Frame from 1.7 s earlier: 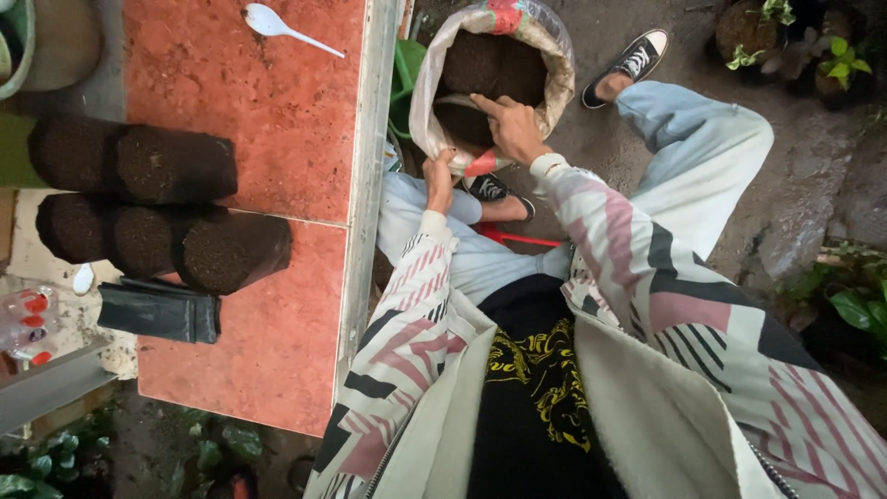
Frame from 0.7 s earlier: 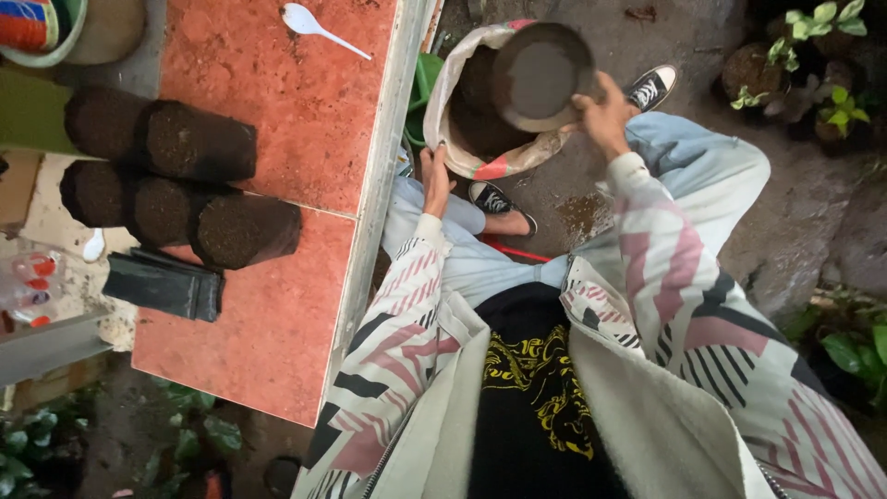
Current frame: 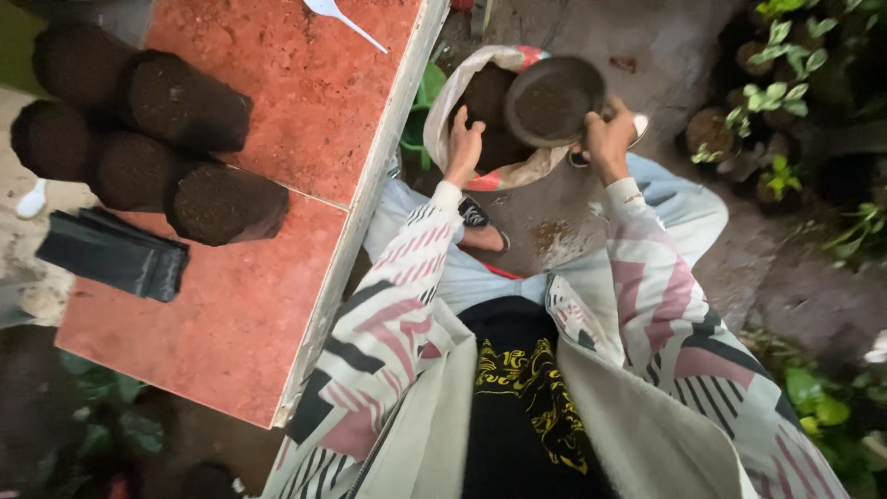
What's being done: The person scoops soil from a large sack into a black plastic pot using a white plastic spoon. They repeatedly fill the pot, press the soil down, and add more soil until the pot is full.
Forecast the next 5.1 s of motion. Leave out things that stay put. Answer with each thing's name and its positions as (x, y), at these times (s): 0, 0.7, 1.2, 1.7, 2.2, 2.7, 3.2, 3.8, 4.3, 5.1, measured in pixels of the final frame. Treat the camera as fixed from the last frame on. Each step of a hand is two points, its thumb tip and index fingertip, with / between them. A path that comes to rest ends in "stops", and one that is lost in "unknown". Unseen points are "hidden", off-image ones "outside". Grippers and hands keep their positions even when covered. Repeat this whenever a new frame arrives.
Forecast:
shallow black plastic dish: (554, 101) (536, 91) (540, 87) (537, 77) (546, 74) (493, 152) stops
left hand: (481, 123)/(463, 107) (465, 105)/(464, 102) (465, 105)/(466, 100) (463, 107)/(465, 104) (463, 108)/(466, 109) (448, 155)/(437, 135) (443, 150)/(434, 148) (437, 124)/(444, 128) (430, 120)/(408, 105) (443, 138)/(436, 103)
right hand: (591, 117)/(595, 98) (571, 88)/(563, 82) (573, 83)/(569, 78) (569, 77)/(562, 64) (575, 79)/(573, 55) (541, 154)/(518, 136) (481, 171)/(474, 158) (569, 134)/(567, 137) (549, 108)/(570, 77) (419, 82)/(424, 77)

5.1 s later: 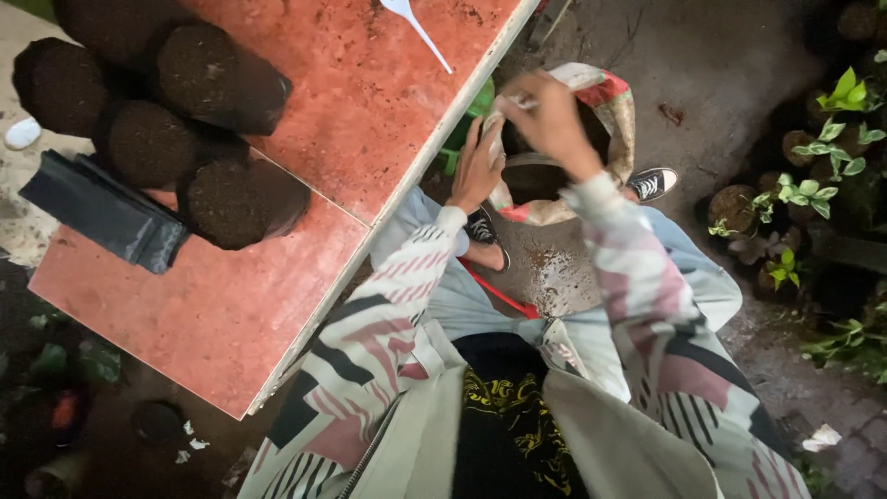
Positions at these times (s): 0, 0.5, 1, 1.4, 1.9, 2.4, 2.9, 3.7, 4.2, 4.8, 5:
woven sack of soil: (565, 144) (566, 119) (550, 139) (558, 145) (562, 151) (567, 151) (576, 148) stops
shallow black plastic dish: (534, 176) (534, 176) (534, 176) (534, 176) (547, 194) (566, 179) (584, 184) stops
white plastic spoon: (413, 21) (494, 74) (568, 121) (622, 156) (617, 169) (610, 147) (629, 158) (623, 155) (599, 150) (598, 136) (595, 134)
left hand: (497, 157)/(501, 120) (453, 179)/(450, 163) (483, 175)/(487, 158) (527, 159)/(530, 147) (529, 203)/(529, 202) (530, 147)/(533, 139) (536, 167)/(548, 167) (534, 164)/(529, 137) (528, 124)/(529, 85) (515, 131)/(520, 101) (507, 137)/(523, 101)
right hand: (496, 101)/(502, 97) (425, 39)/(421, 34) (604, 38)/(612, 41) (641, 155)/(632, 157) (623, 162)/(619, 161) (601, 147)/(603, 144) (620, 155)/(621, 154) (609, 158)/(614, 152) (583, 155)/(587, 149) (582, 139)/(587, 132) (580, 139)/(580, 136)

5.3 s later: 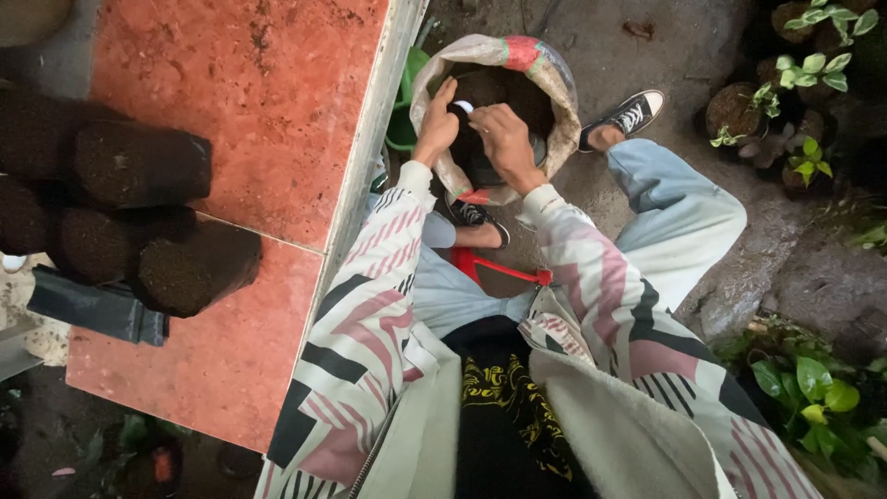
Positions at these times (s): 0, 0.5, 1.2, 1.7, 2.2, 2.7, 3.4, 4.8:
white plastic spoon: (467, 109) (499, 108) (481, 89) (498, 86) (495, 82) (485, 88) (478, 106) (469, 98)
left hand: (446, 120)/(457, 78) (457, 113)/(466, 75) (457, 114)/(471, 67) stops
right hand: (475, 120)/(470, 118) (508, 114)/(504, 112) (488, 90)/(486, 89) (509, 84)/(504, 83) (494, 81)/(500, 80) (478, 85)/(482, 87) (477, 100)/(478, 97) (476, 94)/(472, 93)

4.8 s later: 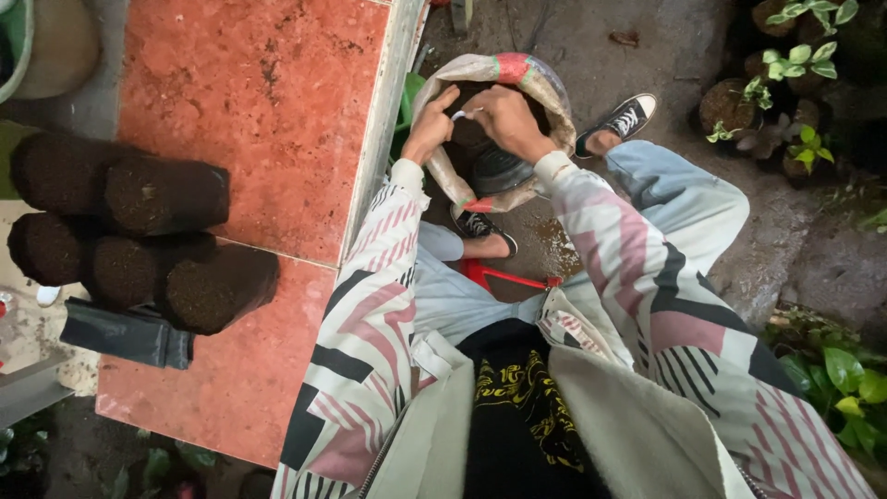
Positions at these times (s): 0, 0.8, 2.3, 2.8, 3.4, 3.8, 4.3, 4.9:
white plastic spoon: (462, 115) (484, 106) (483, 122) (466, 138) (483, 136) (486, 146) (525, 100) (418, 105)
left hand: (445, 134)/(463, 87) (455, 139)/(457, 93) (462, 161)/(440, 126) (464, 162)/(440, 124) (465, 165)/(441, 127) (464, 164)/(440, 126) (458, 162)/(442, 129) (428, 215)/(427, 194)
right hand: (469, 111)/(464, 110) (494, 108)/(488, 103) (489, 123)/(486, 120) (475, 140)/(471, 137) (486, 126)/(485, 125) (489, 138)/(492, 140) (542, 109)/(550, 107) unknown

